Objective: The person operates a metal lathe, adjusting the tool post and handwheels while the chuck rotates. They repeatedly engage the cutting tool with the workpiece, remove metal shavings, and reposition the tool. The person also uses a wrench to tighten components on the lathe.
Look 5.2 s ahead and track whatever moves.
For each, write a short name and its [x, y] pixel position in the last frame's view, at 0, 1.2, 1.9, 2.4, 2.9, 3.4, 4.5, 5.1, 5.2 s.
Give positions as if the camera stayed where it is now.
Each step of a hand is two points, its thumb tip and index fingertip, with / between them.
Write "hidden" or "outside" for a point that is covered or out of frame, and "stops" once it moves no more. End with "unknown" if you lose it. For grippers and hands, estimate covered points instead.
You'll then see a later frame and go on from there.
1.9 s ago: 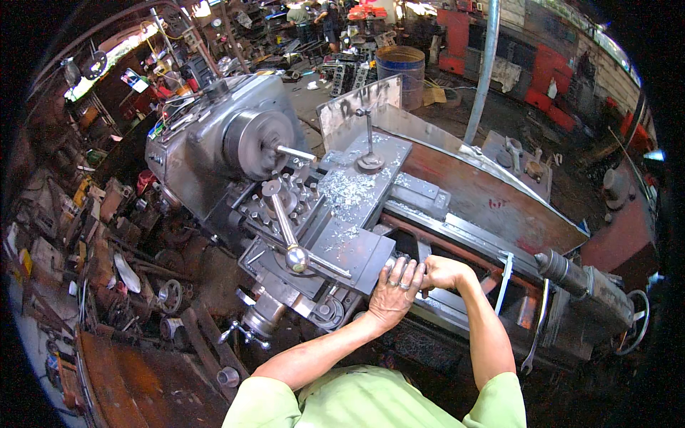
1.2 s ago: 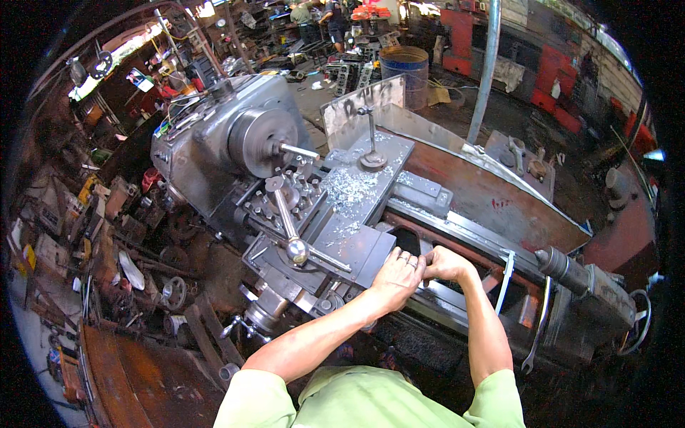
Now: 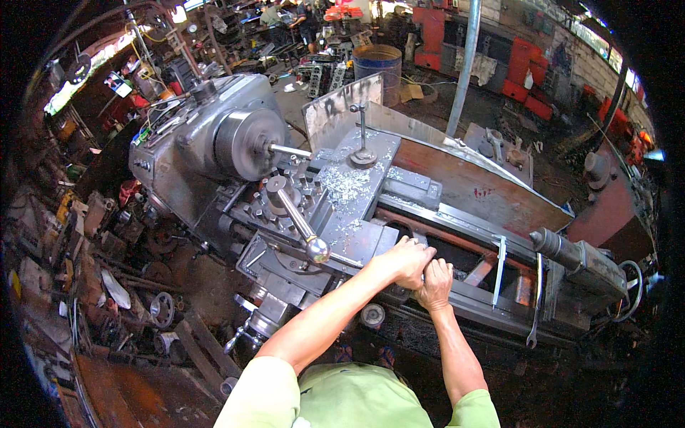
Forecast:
left hand: [416, 278]/[428, 249] [416, 271]/[420, 246] [406, 280]/[417, 249] [404, 284]/[412, 260] [412, 288]/[417, 256] [412, 278]/[419, 252] [407, 285]/[416, 259] [410, 280]/[421, 255] [413, 278]/[426, 247]
right hand: [412, 274]/[424, 268] [414, 263]/[412, 266] [424, 293]/[425, 262] [419, 283]/[421, 267] [420, 277]/[419, 266] [418, 277]/[426, 274] [424, 280]/[429, 263] [415, 276]/[421, 266] [414, 275]/[421, 268]

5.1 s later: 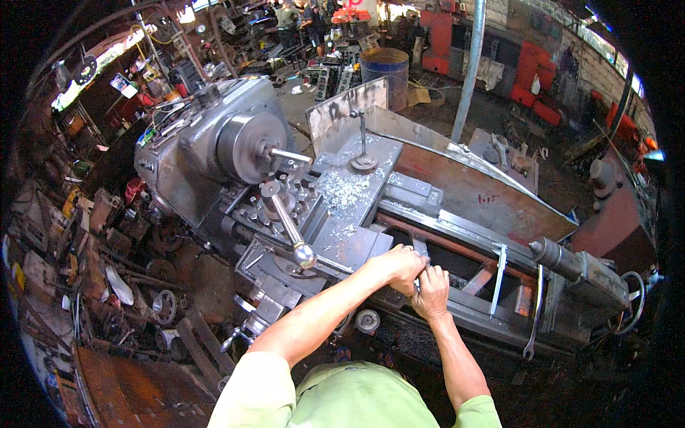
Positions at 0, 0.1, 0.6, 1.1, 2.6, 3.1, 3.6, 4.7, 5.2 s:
left hand: [406, 287]/[419, 262] [409, 285]/[424, 254] [407, 292]/[412, 266] [412, 276]/[417, 252] [406, 283]/[415, 253] [410, 282]/[414, 256] [407, 282]/[415, 254] [374, 314]/[383, 281] [256, 342]/[240, 321]

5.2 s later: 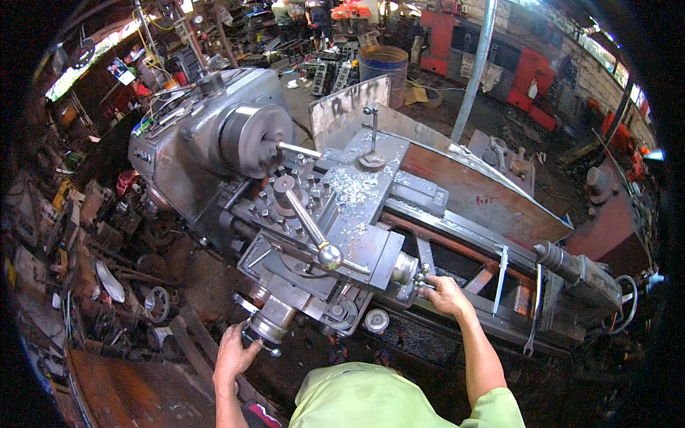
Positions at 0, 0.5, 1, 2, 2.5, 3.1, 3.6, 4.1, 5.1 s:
left hand: [261, 343]/[242, 322] [260, 341]/[244, 319] [270, 332]/[251, 308] [269, 334]/[250, 310] [268, 336]/[250, 311] [265, 337]/[249, 316] [266, 337]/[254, 317] [269, 338]/[253, 316] [274, 342]/[250, 316]
right hand: [422, 290]/[422, 283] [433, 289]/[436, 284] [424, 292]/[426, 285] [431, 282]/[433, 276] [437, 274]/[440, 267] [439, 291]/[443, 285] [433, 288]/[436, 280] [429, 294]/[434, 288] [435, 277]/[435, 285]

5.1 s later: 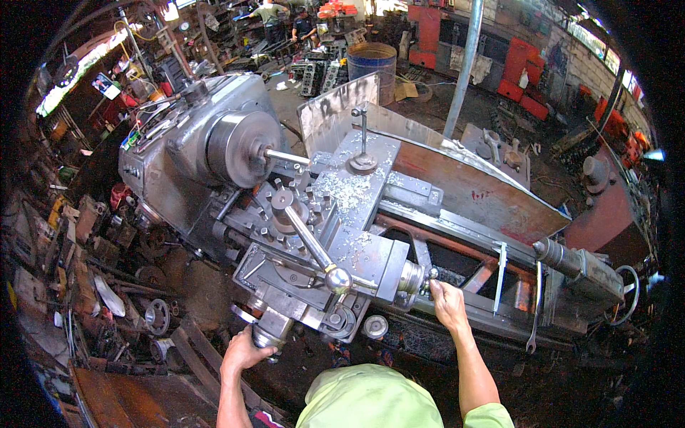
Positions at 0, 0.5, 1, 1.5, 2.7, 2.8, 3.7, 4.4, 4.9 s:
left hand: [275, 352]/[250, 327] [273, 349]/[250, 324] [428, 338]/[432, 297] [424, 298]/[430, 270] [418, 286]/[425, 269] [418, 288]/[425, 270] [417, 289]/[420, 274] [419, 292]/[429, 260] [419, 298]/[426, 272]
right hand: [433, 280]/[434, 288] [428, 286]/[435, 271] [427, 281]/[425, 277] [427, 274]/[425, 281] [431, 291]/[439, 270] [431, 293]/[437, 271] [423, 287]/[432, 267] [420, 282]/[429, 280] [422, 279]/[427, 282]

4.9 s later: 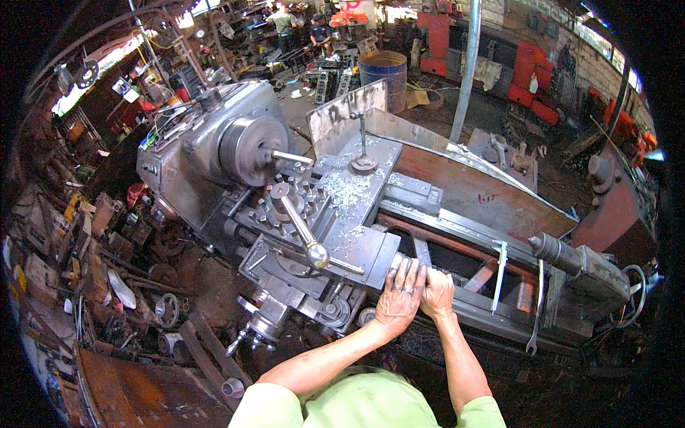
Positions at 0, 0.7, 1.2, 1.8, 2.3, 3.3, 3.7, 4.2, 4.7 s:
left hand: [414, 293]/[420, 266] [418, 282]/[424, 257] [420, 276]/[424, 252] [416, 278]/[423, 251] [410, 288]/[421, 256] [414, 289]/[423, 256] [412, 308]/[415, 274] [412, 298]/[418, 267] [413, 285]/[422, 259]
right hand: [418, 275]/[424, 278] [417, 271]/[420, 276] [418, 270]/[418, 276] [423, 298]/[431, 269] [419, 290]/[426, 271] [424, 289]/[422, 273] stops

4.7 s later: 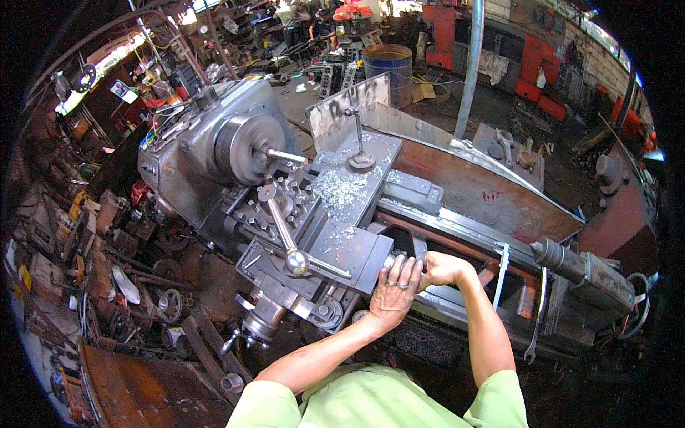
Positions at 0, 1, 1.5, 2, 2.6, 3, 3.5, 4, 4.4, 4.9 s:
right hand: [421, 290]/[425, 283] [420, 285]/[418, 281] [424, 293]/[427, 274] [416, 290]/[420, 272] [406, 282]/[420, 272] [406, 279]/[418, 276] [409, 275]/[417, 277] [412, 272]/[412, 272] [412, 271]/[412, 272] [414, 303]/[420, 275]

